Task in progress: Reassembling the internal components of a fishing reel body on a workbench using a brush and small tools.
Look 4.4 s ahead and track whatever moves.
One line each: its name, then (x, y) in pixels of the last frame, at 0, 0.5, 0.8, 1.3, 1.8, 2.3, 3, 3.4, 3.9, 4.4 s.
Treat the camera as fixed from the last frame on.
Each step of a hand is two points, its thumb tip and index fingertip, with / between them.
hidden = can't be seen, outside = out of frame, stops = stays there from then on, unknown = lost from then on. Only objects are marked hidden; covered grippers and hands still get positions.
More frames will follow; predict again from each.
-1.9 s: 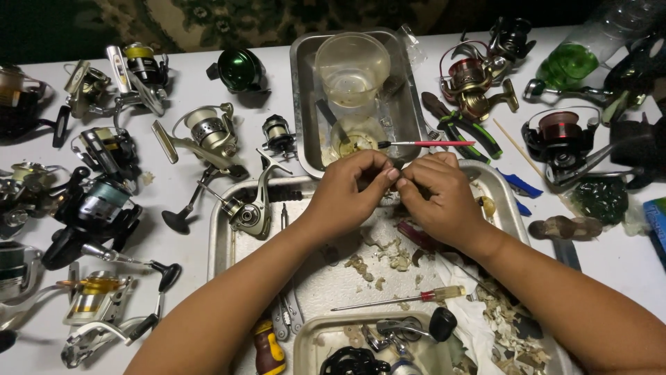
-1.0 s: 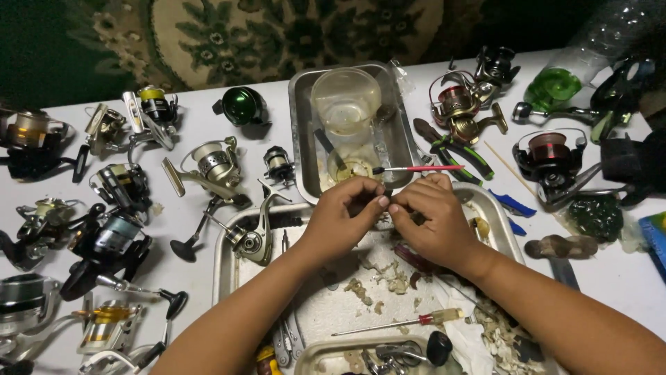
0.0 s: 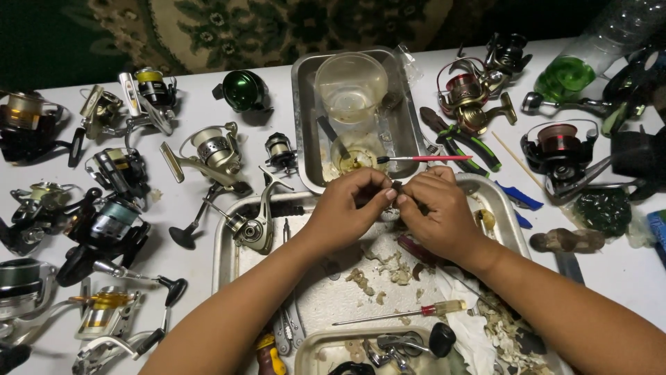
right hand: (400, 193)/(409, 213) (401, 191)/(406, 211) (397, 193)/(402, 213) (399, 190)/(401, 210) (397, 189)/(398, 193) (393, 193)/(396, 205) stops

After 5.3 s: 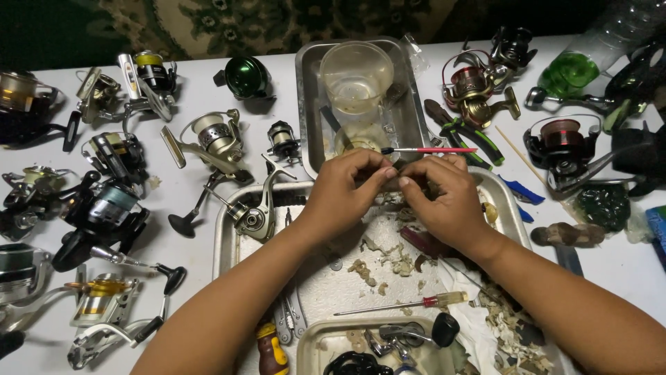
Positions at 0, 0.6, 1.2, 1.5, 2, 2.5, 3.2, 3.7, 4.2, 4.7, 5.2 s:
right hand: (402, 177)/(402, 181) (400, 178)/(397, 185) (399, 181)/(399, 187) (403, 175)/(400, 188) (404, 177)/(400, 188) (406, 175)/(401, 187) (401, 177)/(399, 186) (402, 176)/(396, 190) (402, 178)/(401, 193) stops

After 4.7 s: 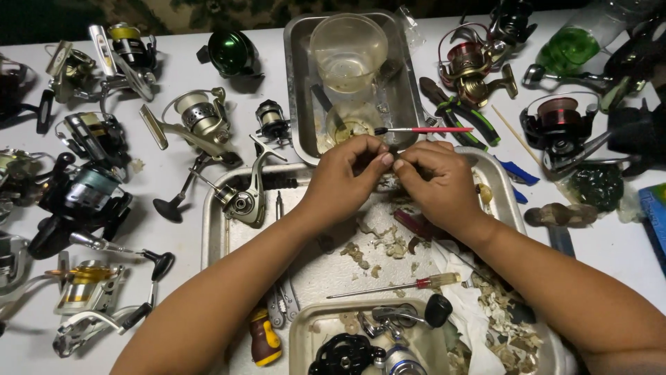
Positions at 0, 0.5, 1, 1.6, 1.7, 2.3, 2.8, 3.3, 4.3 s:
right hand: (398, 157)/(397, 175) (395, 162)/(398, 178) (395, 162)/(399, 178) (394, 164)/(396, 182) (394, 163)/(396, 179) (396, 162)/(401, 181) (400, 161)/(403, 179) (400, 157)/(401, 175) (400, 155)/(398, 156)

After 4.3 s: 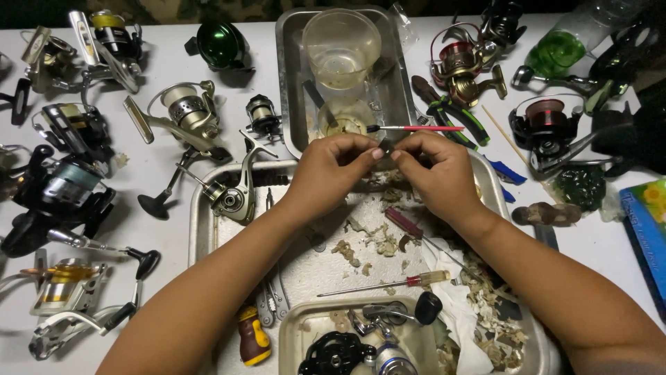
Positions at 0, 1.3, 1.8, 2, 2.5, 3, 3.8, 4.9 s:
right hand: (393, 154)/(391, 154) (391, 159)/(396, 163) (389, 157)/(393, 160) (390, 156)/(392, 169) (389, 156)/(387, 166) (390, 154)/(386, 165) (388, 157)/(389, 170) (390, 160)/(394, 176)

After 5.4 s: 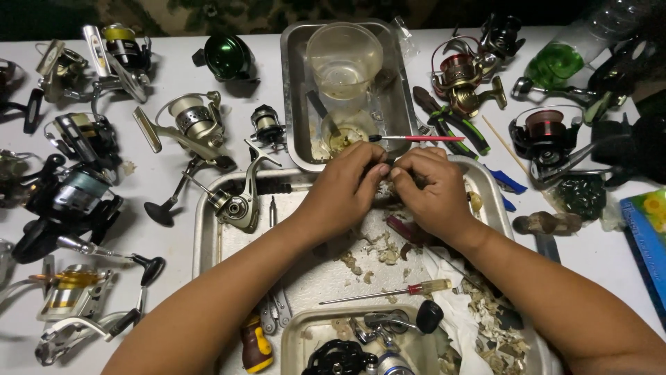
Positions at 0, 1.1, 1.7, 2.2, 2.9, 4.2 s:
left hand: (384, 166)/(384, 164) (380, 168)/(383, 168) (369, 150)/(371, 153) (366, 143)/(366, 151) (368, 145)/(366, 150) (380, 165)/(382, 171)
right hand: (395, 166)/(397, 183) (391, 172)/(394, 184) (396, 169)/(389, 160) (388, 171)/(385, 155) (386, 177)/(383, 156) (388, 171)/(390, 188)

